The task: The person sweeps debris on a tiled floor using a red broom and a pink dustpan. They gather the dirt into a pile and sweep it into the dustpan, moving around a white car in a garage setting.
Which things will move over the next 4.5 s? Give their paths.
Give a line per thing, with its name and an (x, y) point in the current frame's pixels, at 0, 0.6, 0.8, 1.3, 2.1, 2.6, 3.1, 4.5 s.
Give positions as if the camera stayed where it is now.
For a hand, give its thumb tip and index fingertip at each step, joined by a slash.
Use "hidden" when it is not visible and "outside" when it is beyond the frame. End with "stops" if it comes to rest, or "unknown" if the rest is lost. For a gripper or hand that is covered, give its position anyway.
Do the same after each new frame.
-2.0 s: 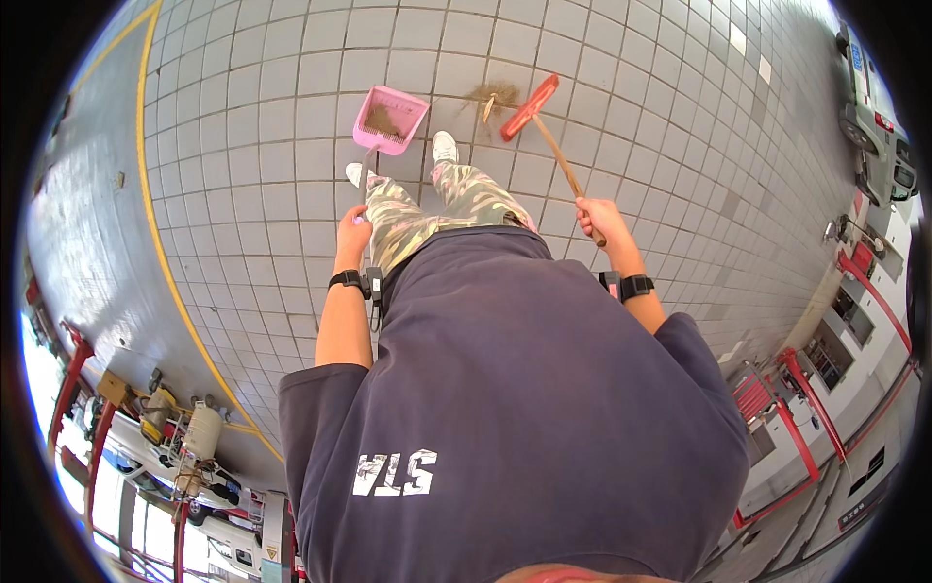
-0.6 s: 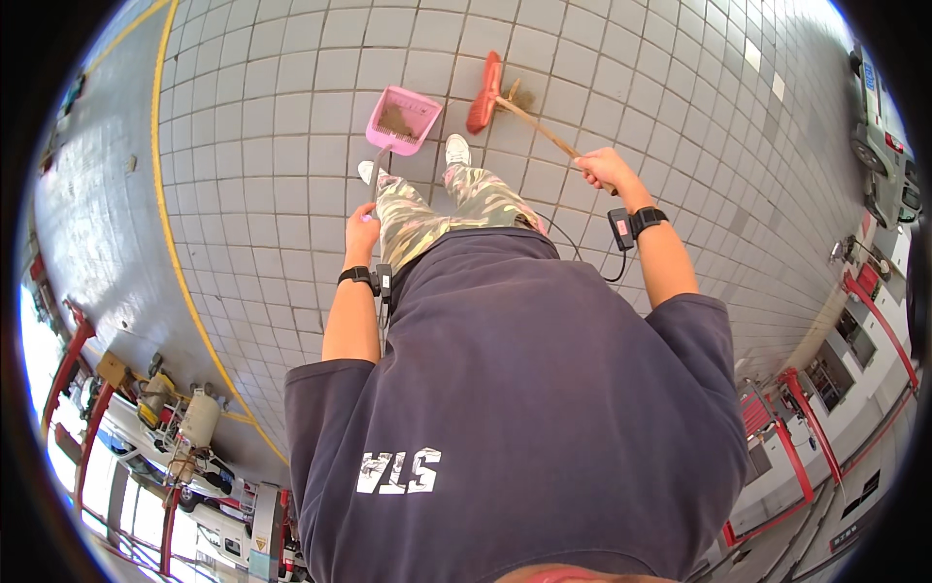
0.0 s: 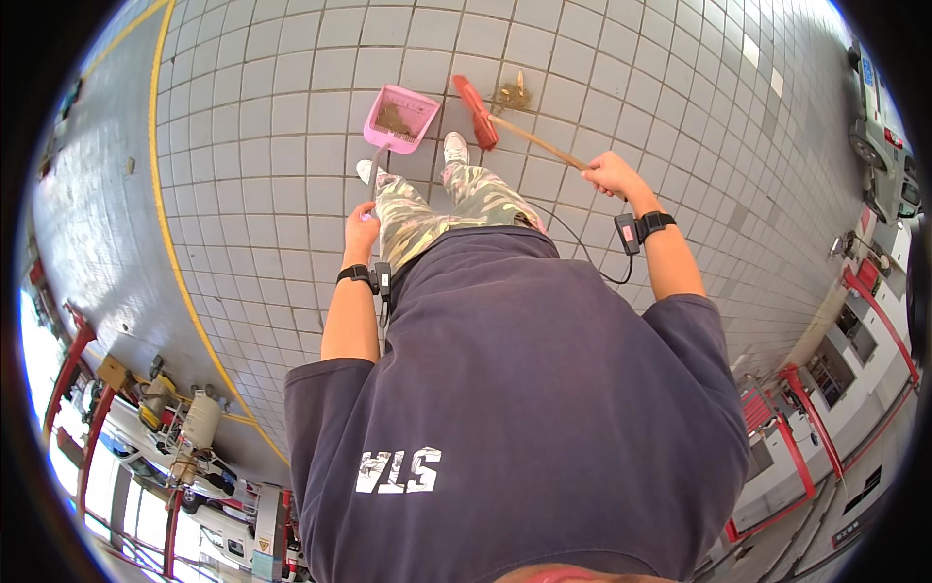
red broom with wooden handle: (492, 118) (518, 92) (506, 102) (502, 86) (544, 83) (547, 88) (590, 94) (599, 97)
pink long-handled dustpan: (399, 121) (397, 123) (393, 128) (392, 140) (456, 149) (492, 147) (507, 147) (537, 149)
left hand: (372, 222)/(373, 206) (373, 220)/(374, 206) (376, 214)/(377, 203) (389, 221)/(389, 209) (440, 241)/(441, 229) (470, 224)/(474, 216) (499, 220)/(501, 216) (581, 202)/(568, 196)
right hand: (585, 173)/(590, 181) (591, 184)/(596, 192) (578, 200)/(580, 209) (562, 157)/(560, 168) (623, 168)/(627, 172) (614, 165)/(616, 178) (624, 188)/(626, 199) (656, 172)/(660, 180)

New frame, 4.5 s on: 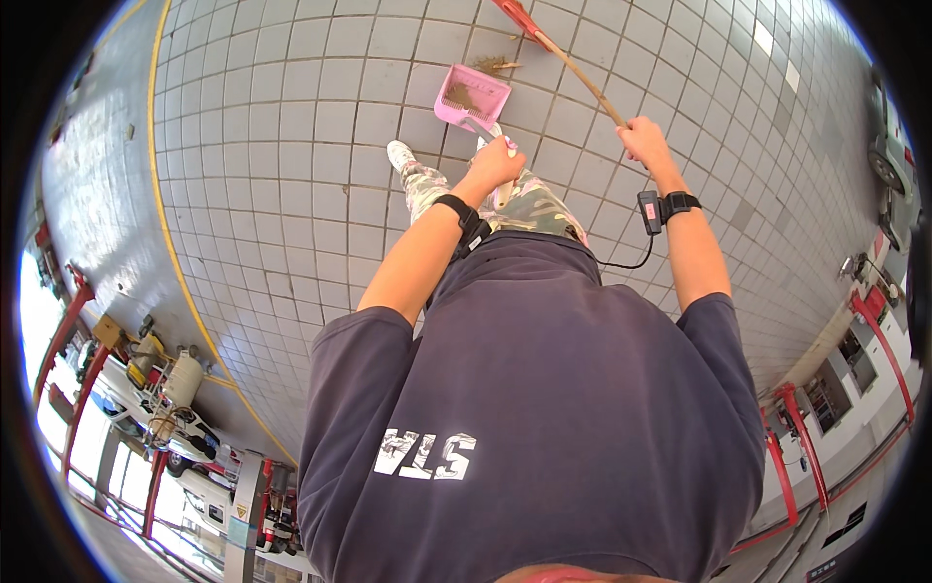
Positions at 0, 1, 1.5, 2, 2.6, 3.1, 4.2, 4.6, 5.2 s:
red broom with wooden handle: (549, 44) (519, 45) (519, 49) (546, 30) (538, 22) (525, 46) (502, 69) (510, 39) (501, 90)
pink long-handled dustpan: (472, 99) (465, 101) (463, 106) (507, 109) (511, 107) (505, 105) (500, 109) stops
left hand: (521, 157)/(511, 152) (514, 142)/(506, 142) (485, 175)/(475, 164) (523, 182)/(511, 182) (519, 173)/(509, 173) (522, 165)/(513, 167) (527, 174)/(514, 175) (526, 185)/(515, 186) (524, 190)/(513, 189)
right hand: (620, 128)/(627, 140) (607, 120)/(619, 132) (631, 103)/(634, 111) (661, 77)/(666, 81) (653, 58)/(653, 57) (627, 73)/(633, 71) (598, 81)/(613, 78) (639, 76)/(654, 79) (630, 84)/(643, 88)

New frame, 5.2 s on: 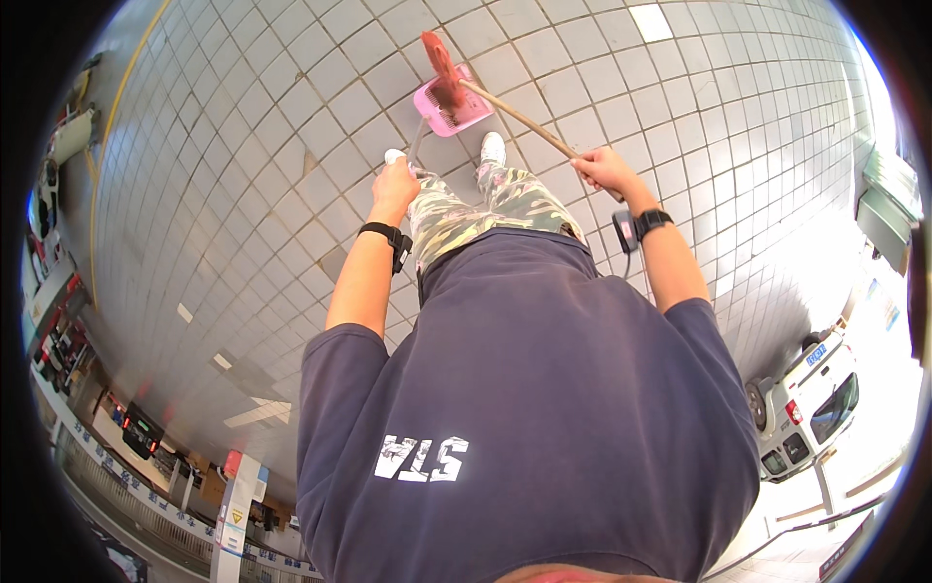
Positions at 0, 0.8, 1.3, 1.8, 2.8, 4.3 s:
red broom with wooden handle: (467, 85) (527, 40) (492, 84) (505, 55) (482, 81) (472, 69)
pink long-handled dustpan: (450, 103) (442, 112) (443, 111) (435, 114) (427, 121) (414, 130)
left hand: (411, 174)/(404, 167) (404, 191)/(398, 182) (406, 193)/(399, 182) (401, 196)/(395, 185) (395, 202)/(389, 194) (391, 218)/(385, 211)
right hand: (573, 161)/(580, 173) (606, 163)/(611, 166) (568, 157)/(576, 156) (590, 152)/(599, 152) (561, 147)/(566, 147) (568, 150)/(574, 151)

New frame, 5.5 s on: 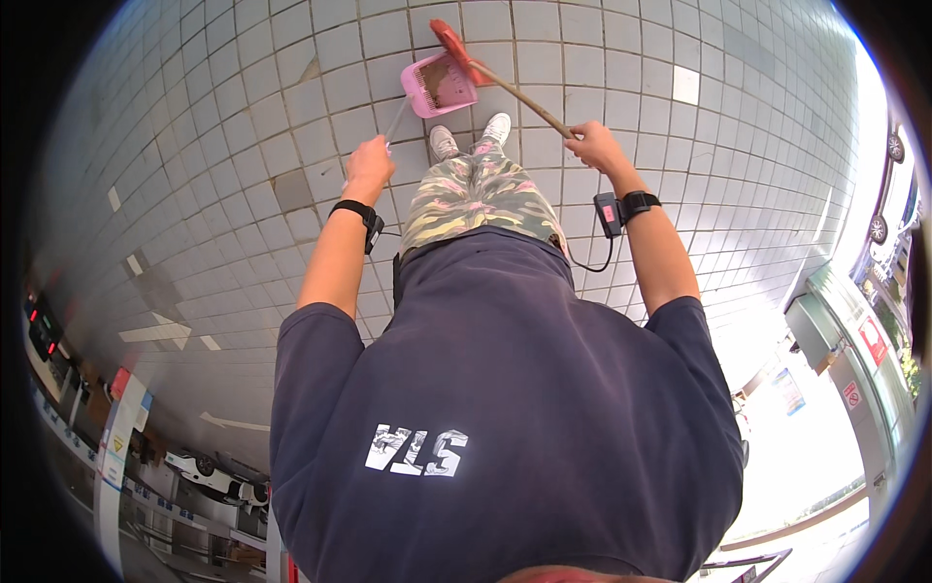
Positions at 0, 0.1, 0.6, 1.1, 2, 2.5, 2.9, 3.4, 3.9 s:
red broom with wooden handle: (478, 67) (462, 69) (527, 59) (525, 73) (494, 65) (505, 30) (536, 21) (525, 27) (530, 28)
pink long-handled dustpan: (437, 86) (435, 87) (427, 85) (432, 80) (431, 78) (429, 75) (437, 69) (435, 55) (448, 49)
left hand: (387, 155)/(383, 148) (385, 156)/(381, 149) (377, 144)/(373, 139) (385, 134)/(382, 128) (379, 138)/(375, 132) (371, 124)/(368, 118) (363, 122)/(363, 116) (355, 126)/(356, 116) (372, 105)/(372, 98)
right hand: (572, 142)/(574, 140) (575, 150)/(575, 148) (579, 173)/(590, 176) (579, 177)/(584, 180) (549, 167)/(551, 171) (575, 154)/(581, 147) (587, 123)/(592, 120) (583, 133)/(584, 126) (584, 130)/(588, 130)

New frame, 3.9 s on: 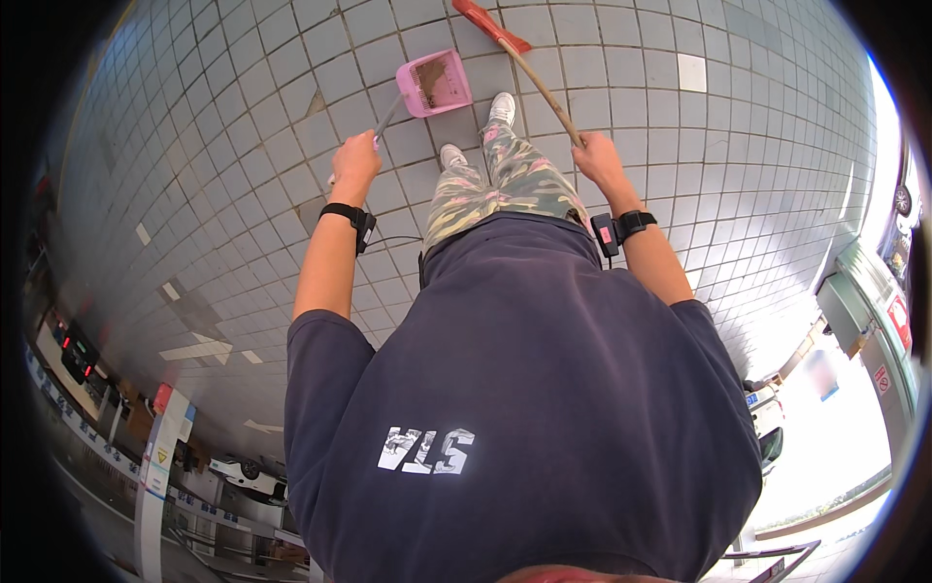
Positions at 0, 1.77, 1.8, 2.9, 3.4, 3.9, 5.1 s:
red broom with wooden handle: (510, 50) (608, 71) (615, 78) (619, 80) (595, 123) (595, 92) (616, 116)
pink long-handled dustpan: (433, 85) (474, 83) (476, 80) (416, 39) (434, 4) stops
left hand: (370, 150)/(370, 142) (394, 164)/(394, 161) (393, 163)/(393, 160) (355, 118)/(352, 107) (361, 89)/(361, 79) stops
right hand: (576, 148)/(581, 146) (625, 187)/(624, 196) (627, 192)/(627, 201) (634, 106)/(638, 113) (631, 240)/(630, 255) (628, 170)/(631, 187) (632, 191)/(634, 206)

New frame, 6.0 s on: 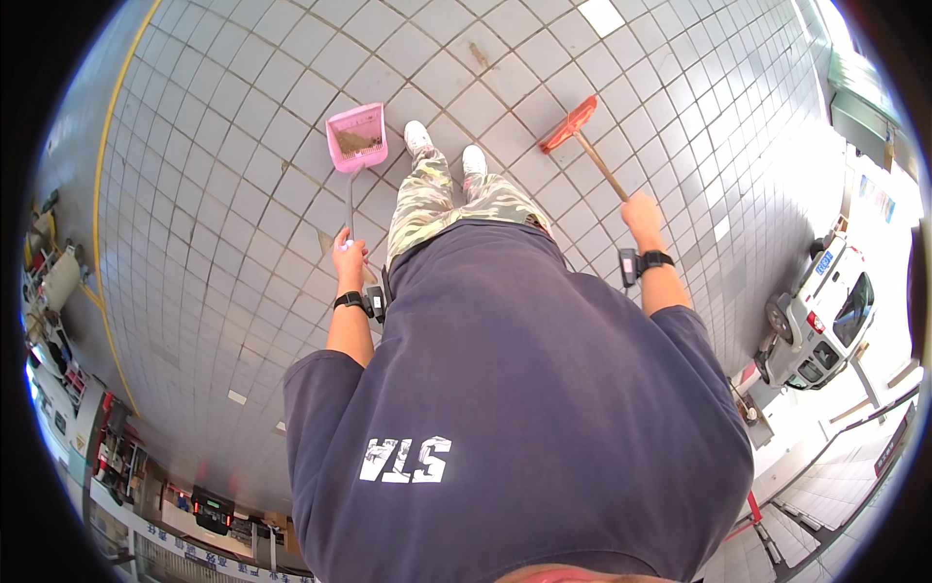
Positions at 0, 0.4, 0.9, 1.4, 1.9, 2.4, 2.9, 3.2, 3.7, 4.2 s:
red broom with wooden handle: (580, 137) (526, 69) (566, 122) (501, 100) (486, 50) (546, 119) (525, 71) (503, 6) (553, 65) outside
pink long-handled dustpan: (357, 140) (357, 140) (357, 140) (358, 139) (355, 137) (349, 138) (356, 130) (355, 118) (351, 91) (367, 87)
left hand: (362, 243)/(349, 230) (362, 241)/(348, 227) (363, 244)/(349, 229) (363, 242)/(349, 228) (362, 241)/(350, 227) (367, 238)/(363, 227) (353, 234)/(347, 226) (343, 221)/(336, 215) (342, 197)/(334, 194) (347, 190)/(339, 187)
right hand: (626, 202)/(632, 205) (591, 171)/(598, 179) (637, 213)/(647, 220) (572, 164)/(583, 180) (556, 158)/(557, 173) (609, 203)/(613, 219) (592, 129)/(605, 142) (570, 90)/(579, 105) (617, 131)/(626, 147) (540, 62)/(541, 71)

